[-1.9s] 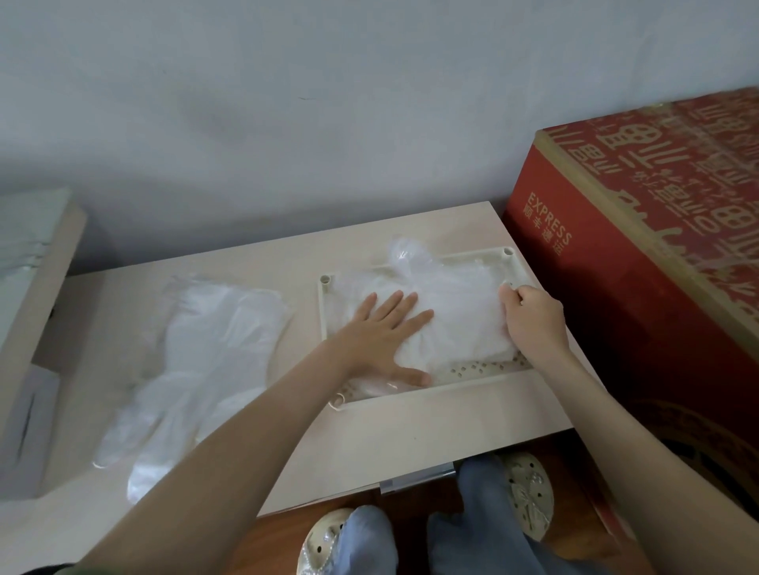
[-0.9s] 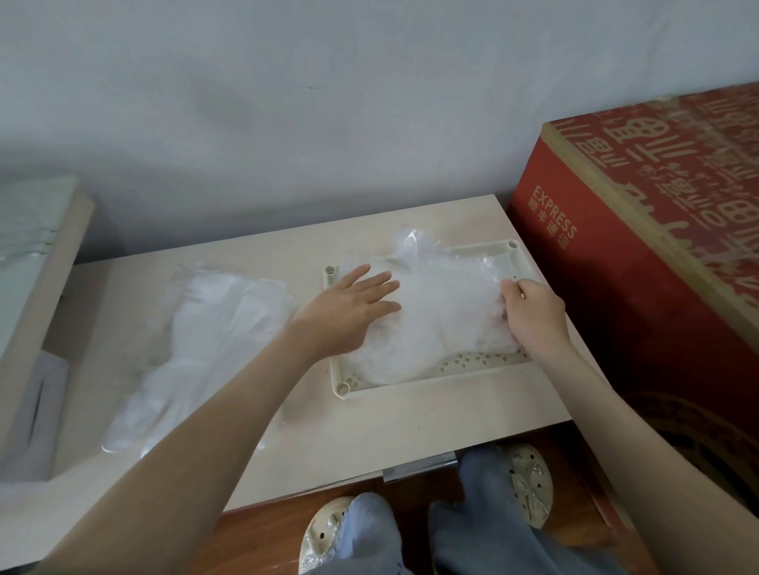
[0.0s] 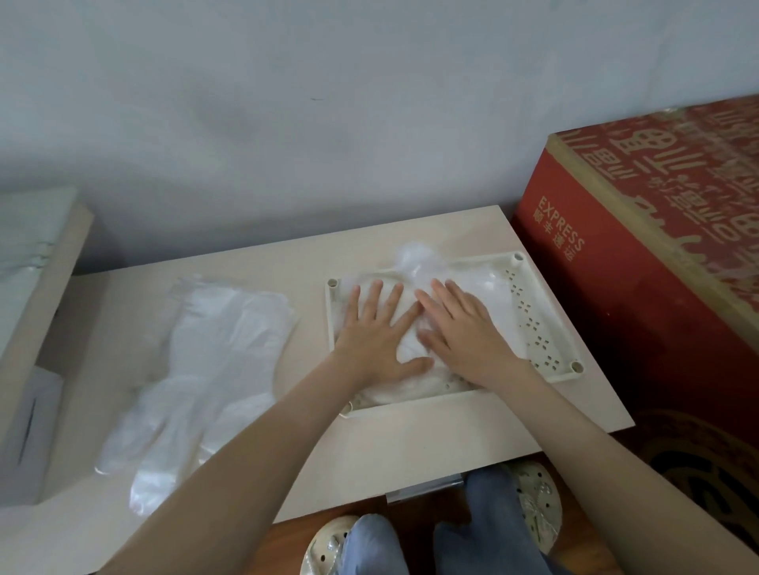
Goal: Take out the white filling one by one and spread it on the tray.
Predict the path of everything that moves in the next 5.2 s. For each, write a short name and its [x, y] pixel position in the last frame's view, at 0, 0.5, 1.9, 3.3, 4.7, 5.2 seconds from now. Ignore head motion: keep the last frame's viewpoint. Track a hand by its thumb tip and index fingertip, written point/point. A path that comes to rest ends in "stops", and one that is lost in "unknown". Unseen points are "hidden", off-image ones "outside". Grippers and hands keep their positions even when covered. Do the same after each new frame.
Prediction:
clear plastic glove: hidden hidden [281, 354] [414, 337] [438, 321] [436, 319]
left hand: [430, 355]/[420, 295] [424, 339]/[404, 289] [313, 337]/[325, 326] [410, 267]/[408, 272] [447, 323]/[444, 291] [443, 353]/[439, 304]
right hand: [420, 330]/[419, 290] [431, 309]/[434, 277] [287, 295]/[295, 285] [426, 288]/[464, 253] [497, 313]/[498, 313] [488, 317]/[501, 301]

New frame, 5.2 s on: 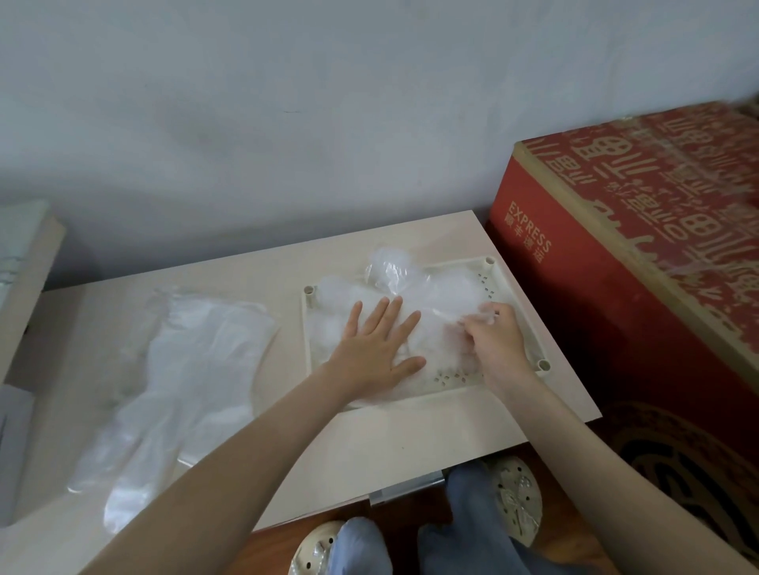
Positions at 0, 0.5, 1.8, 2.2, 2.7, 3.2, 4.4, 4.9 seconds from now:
clear plastic glove: [413, 322] [412, 315] [389, 329] [389, 329] [389, 329] hidden hidden hidden
clear plastic glove: hidden hidden [183, 379] [186, 395] [185, 409] [300, 345] [416, 327] [416, 312]
left hand: [422, 356]/[417, 308] [421, 330]/[417, 278] [258, 412]/[235, 383] [195, 416]/[193, 414] [173, 357]/[175, 366] [272, 353]/[275, 333] [360, 306]/[368, 308] [307, 274]/[331, 303]
right hand: [464, 319]/[476, 303] [456, 306]/[454, 301] [369, 346]/[362, 315] [316, 371]/[314, 352] [245, 323]/[259, 355] [300, 294]/[279, 268] [421, 276]/[401, 249] [452, 260]/[445, 229]

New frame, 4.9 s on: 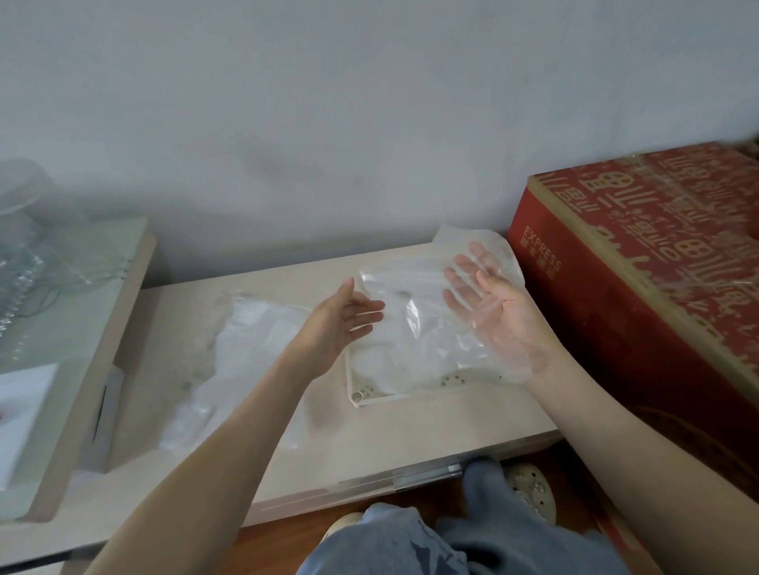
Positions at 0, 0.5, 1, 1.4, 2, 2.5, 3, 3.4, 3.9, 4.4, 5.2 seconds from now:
clear plastic glove: [441, 311] [430, 306] [417, 316] [427, 327] [430, 330] [432, 328] [430, 328] [430, 328] [426, 326] stops
left hand: [353, 278]/[370, 303] [407, 311]/[389, 312] [389, 277]/[380, 289] [381, 307]/[380, 309] [399, 307]/[411, 291] [427, 370]/[421, 317] [428, 359]/[430, 313] [428, 344]/[416, 301] [427, 346]/[417, 305] [422, 345]/[412, 305] [240, 397]/[236, 388]
right hand: [472, 269]/[467, 244] [478, 272]/[473, 261] [465, 311]/[461, 308] [468, 306]/[467, 312] [477, 307]/[469, 309] [478, 306]/[471, 312] [477, 313]/[487, 288] [432, 322]/[436, 297] [428, 275]/[432, 276] [425, 324]/[425, 299] [319, 368]/[292, 342]

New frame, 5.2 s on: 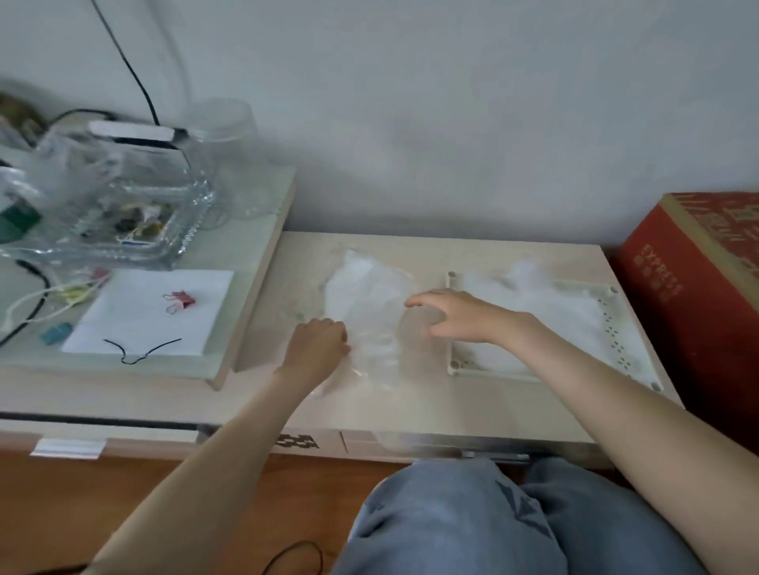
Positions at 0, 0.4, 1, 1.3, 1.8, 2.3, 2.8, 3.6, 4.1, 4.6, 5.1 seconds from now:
clear plastic glove: [356, 318] [356, 318] [371, 328] [439, 293] [516, 300] [543, 316] [533, 315] [531, 325] [533, 305] [529, 318] [542, 317]
left hand: [348, 340]/[343, 332] [363, 335]/[351, 321] [371, 290]/[367, 298] [460, 306]/[459, 302] [486, 244]/[476, 253] [525, 292]/[521, 293] [532, 283]/[521, 278] [527, 304]/[526, 298] [497, 249]/[498, 247] [524, 302]/[525, 287] [545, 321]/[541, 288]
right hand: [430, 330]/[406, 302] [420, 318]/[413, 314] [414, 282]/[413, 310] [450, 272]/[447, 280] [546, 273]/[547, 266] [574, 298]/[581, 278] [568, 292]/[570, 294] [579, 309]/[585, 317] [580, 292]/[582, 294] [578, 319]/[582, 327] [585, 308]/[582, 311]

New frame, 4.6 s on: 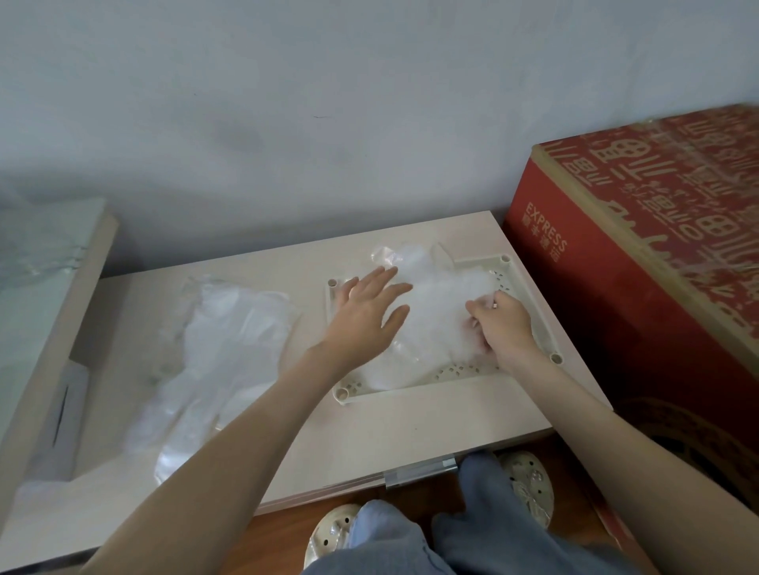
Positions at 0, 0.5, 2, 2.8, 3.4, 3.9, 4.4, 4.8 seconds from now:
clear plastic glove: hidden hidden [221, 356] [260, 351] [359, 319] [389, 337] [407, 329] [420, 319]
left hand: [405, 303]/[407, 283] [428, 321]/[424, 281] [264, 366]/[238, 349] [239, 325]/[239, 324] [297, 273]/[288, 271] [369, 297]/[362, 299] [371, 287]/[362, 289] [356, 264]/[353, 259]
right hand: [471, 304]/[475, 311] [471, 293]/[468, 298] [382, 321]/[369, 296] [264, 293]/[278, 321] [377, 271]/[365, 267] [455, 266]/[426, 272] [451, 296]/[447, 301] [467, 287]/[458, 287]

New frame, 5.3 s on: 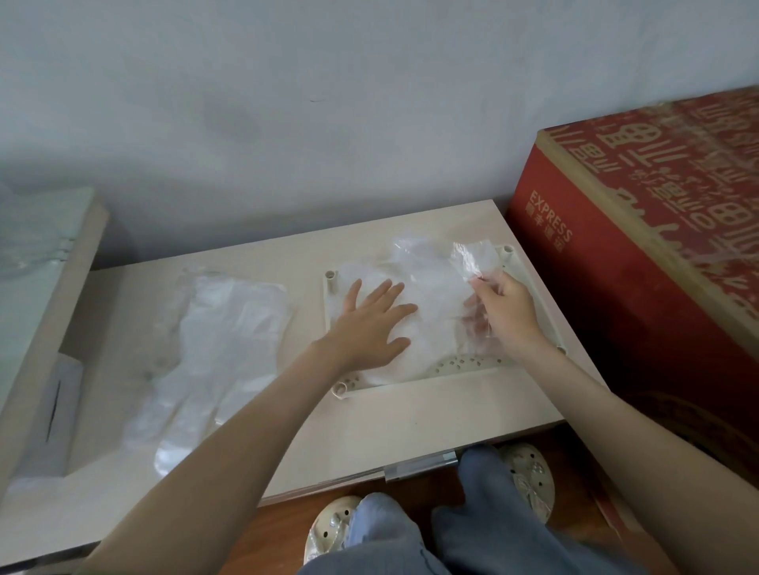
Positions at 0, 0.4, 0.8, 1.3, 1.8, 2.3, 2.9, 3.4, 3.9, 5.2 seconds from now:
clear plastic glove: hidden hidden hidden hidden hidden hidden [210, 364] [206, 365] [192, 391] [349, 349]
left hand: [408, 333]/[415, 298] [346, 307]/[359, 306] [378, 304]/[347, 331] [362, 319]/[345, 329] [430, 324]/[422, 276] [425, 339]/[414, 292] [328, 314]/[332, 297] [214, 378]/[207, 376] [215, 314]/[222, 331] [328, 297]/[317, 307]
right hand: [475, 280]/[470, 286] [483, 278]/[476, 279] [478, 280]/[475, 281] [472, 283]/[470, 284] [466, 295]/[464, 306] [419, 311]/[417, 273] [448, 310]/[445, 278] [379, 335]/[368, 316] [313, 299]/[324, 325] [396, 246]/[379, 274]

